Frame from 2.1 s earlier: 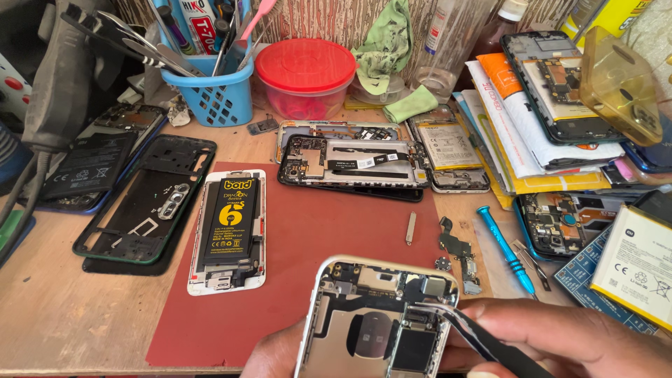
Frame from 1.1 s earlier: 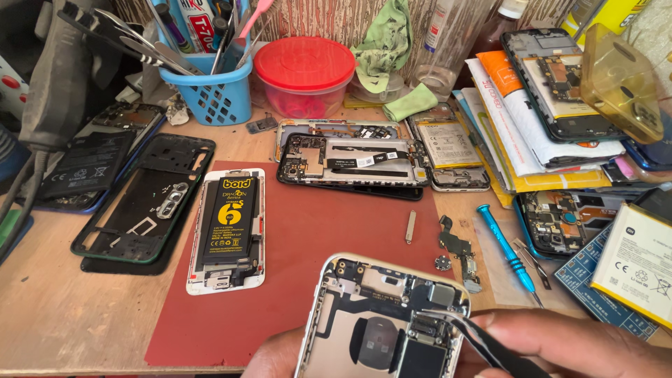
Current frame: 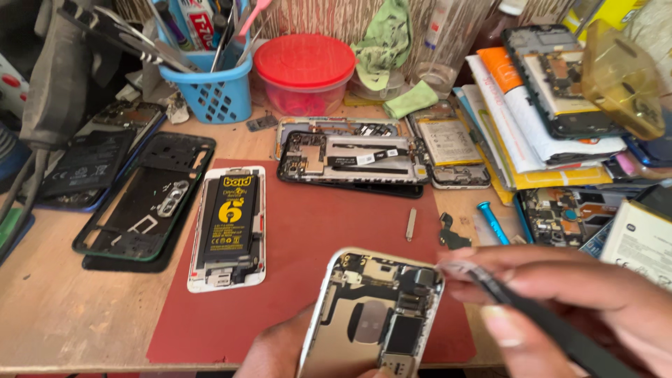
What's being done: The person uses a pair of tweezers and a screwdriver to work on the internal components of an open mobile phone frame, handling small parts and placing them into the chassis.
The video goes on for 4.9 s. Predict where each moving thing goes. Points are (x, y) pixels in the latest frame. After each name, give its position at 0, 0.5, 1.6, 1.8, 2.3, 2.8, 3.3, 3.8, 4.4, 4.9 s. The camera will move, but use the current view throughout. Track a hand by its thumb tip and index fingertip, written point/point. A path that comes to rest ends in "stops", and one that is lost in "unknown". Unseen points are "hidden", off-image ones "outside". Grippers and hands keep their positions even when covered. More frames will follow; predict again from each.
gold open phone frame: hidden (354, 337) (348, 319) (355, 332) (362, 338) (357, 333) (361, 339) (359, 340) (358, 333) (330, 301)
black curved tweezers: (546, 323) (522, 337) (584, 283) (569, 291) (495, 334) (503, 335) (470, 334) (446, 341) (454, 325) (556, 263)
small black camera module: hidden (410, 274) (399, 254) (409, 265) hidden hidden hidden hidden (388, 270) (468, 217)
right hand: (494, 313)/(493, 270) (479, 304)/(489, 276) (545, 269)/(510, 241) (536, 278)/(510, 217) (437, 292)/(439, 254) (433, 294)/(438, 254) (415, 298)/(421, 256) (391, 298)/(400, 261) (410, 275)/(412, 247) (480, 226)/(473, 217)

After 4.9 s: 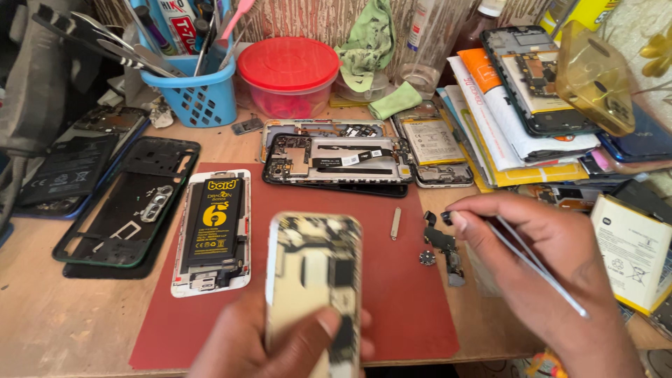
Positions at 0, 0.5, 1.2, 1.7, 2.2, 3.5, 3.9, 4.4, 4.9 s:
gold open phone frame: (313, 305) (295, 288) (309, 297) (309, 296) (311, 296) (311, 297) (338, 314) (327, 241) (326, 241)
black curved tweezers: (530, 260) (499, 266) (508, 277) (518, 257) (543, 256) (547, 285) (494, 287) (498, 278) (504, 269)
small black camera module: (447, 217) (437, 237) (432, 239) (435, 233) (434, 236) hidden hidden hidden hidden
left hand: (331, 311)/(334, 281) (307, 292)/(308, 260) (319, 298)/(323, 278) (320, 297)/(324, 276) (322, 299)/(327, 276) (321, 308)/(331, 272) (334, 330)/(350, 276) (242, 251)/(246, 197) (234, 249)/(246, 190)
right hand: (458, 226)/(452, 217) (457, 235)/(454, 224) (454, 248)/(454, 221) (456, 233)/(453, 216) (453, 234)/(449, 218) (469, 214)/(451, 189) (406, 262)/(392, 233) (425, 255)/(391, 230) (438, 253)/(406, 226)

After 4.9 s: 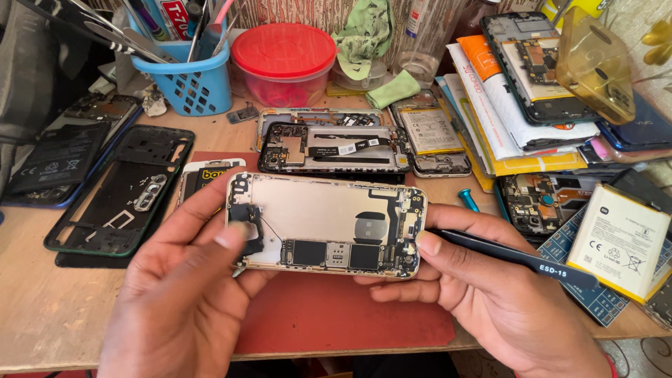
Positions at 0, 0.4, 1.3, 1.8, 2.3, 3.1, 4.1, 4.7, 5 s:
gold open phone frame: (326, 226) (322, 230) (334, 233) (332, 236) (331, 243) (330, 249) (328, 251) (327, 255) (286, 252)
black curved tweezers: (509, 255) (509, 256) (526, 251) (534, 261) (547, 278) (548, 269) (553, 270) (563, 281) (511, 279)
left hand: (231, 233)/(243, 173) (247, 240)/(244, 173) (256, 260)/(260, 186) (288, 283)/(288, 207) (279, 288)/(280, 209) (274, 285)/(284, 209) (270, 292)/(281, 219) (271, 301)/(277, 217) (315, 306)/(252, 172)
right hand: (441, 238)/(408, 211) (444, 242)/(410, 216) (455, 231)/(425, 212) (458, 242)/(428, 220) (461, 259)/(434, 233) (453, 257)/(399, 236) (457, 258)/(396, 240) (467, 265)/(415, 228) (427, 264)/(379, 248)

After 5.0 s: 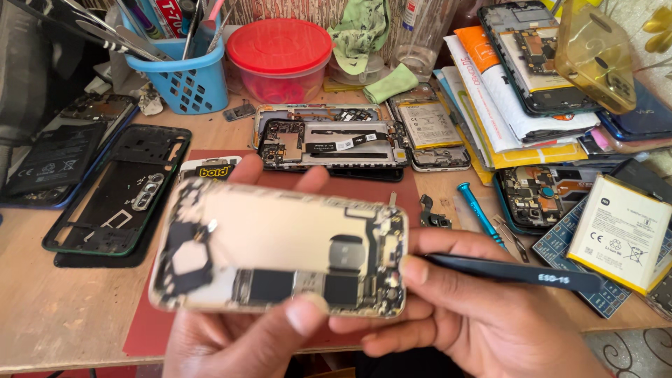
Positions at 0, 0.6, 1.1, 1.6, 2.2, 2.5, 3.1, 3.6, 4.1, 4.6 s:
gold open phone frame: (280, 249) (218, 288) (223, 297) (219, 291) (206, 292) (204, 287) (195, 290) (212, 298) (209, 319) (200, 319)
black curved tweezers: (509, 272) (524, 269) (498, 340) (425, 344) (404, 344) (396, 343) (394, 341) (496, 342) (526, 331) (529, 331)
left hand: (309, 302)/(244, 168) (179, 201)/(294, 175) (271, 352)/(222, 218) (285, 367)/(215, 227) (252, 363)/(195, 225) (287, 366)/(209, 221) (214, 272)/(248, 178) (224, 332)/(200, 234) (170, 280)/(197, 253) (169, 294)/(189, 268)
right hand: (424, 259)/(376, 243) (561, 249)/(500, 196) (451, 333)/(457, 311) (439, 362)/(458, 330) (421, 375)/(429, 333) outside/(429, 346) outside/(427, 348) (463, 331)/(464, 308) (487, 326)/(486, 296) (490, 324)/(489, 293)

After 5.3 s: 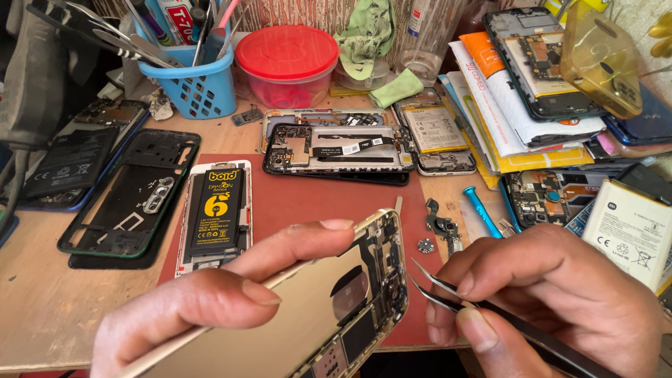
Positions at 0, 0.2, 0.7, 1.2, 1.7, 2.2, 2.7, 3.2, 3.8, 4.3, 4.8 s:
gold open phone frame: (275, 323) (272, 324) (290, 324) (353, 326) (345, 331) (344, 326) (255, 310) (261, 315) (245, 312) (232, 311) (218, 317)
black curved tweezers: (520, 328) (518, 328) (524, 323) (512, 322) (505, 323) (501, 319) (539, 312) (532, 321) (551, 317) (488, 319) (534, 308)
left hand: (215, 371)/(261, 312) (216, 360)/(256, 314) (245, 288)/(322, 247) (349, 325)/(360, 269) (349, 347)/(355, 278) (361, 344)/(355, 236) (205, 306)/(234, 285) (211, 306)/(259, 283) (188, 269)/(221, 260) (192, 273)/(219, 257) (209, 250)/(301, 239)
right hand: (471, 311)/(476, 288) (470, 309)/(472, 289) (469, 300)/(467, 284) (443, 295)/(447, 283) (435, 296)/(436, 281) (435, 291)/(434, 278) (491, 284)/(482, 255) (474, 286)/(468, 263) (497, 299)/(494, 259) (471, 317)/(498, 279) (478, 293)/(493, 229)

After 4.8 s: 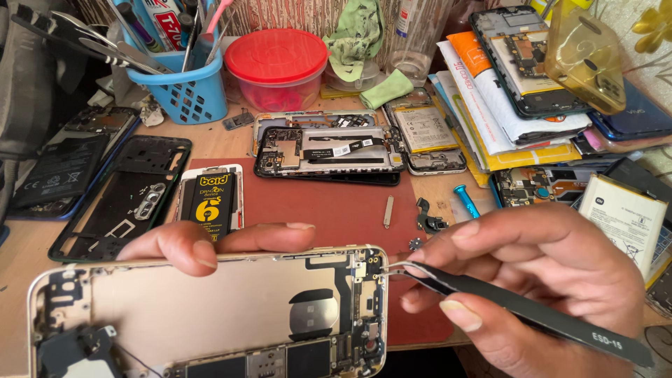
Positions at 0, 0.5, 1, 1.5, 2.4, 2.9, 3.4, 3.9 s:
gold open phone frame: (210, 323) (220, 320) (219, 325) (220, 325) (224, 322) (229, 313) (238, 311) (257, 300)
black curved tweezers: (520, 307) (467, 314) (505, 311) (491, 319) (483, 321) (494, 291) (496, 268) hidden
left hand: (201, 257)/(292, 244) (212, 285)/(230, 263) (216, 272)/(235, 257) (226, 266)/(314, 250) (229, 266)/(307, 250) (219, 247)/(264, 227) (241, 228)/(308, 217) (215, 268)/(249, 219)
right hand: (466, 293)/(480, 230) (435, 308)/(443, 256) (450, 288)/(464, 233) (439, 298)/(449, 258) (427, 300)/(431, 253) (437, 279)/(444, 243) (441, 260)/(442, 232) (451, 255)/(436, 228)

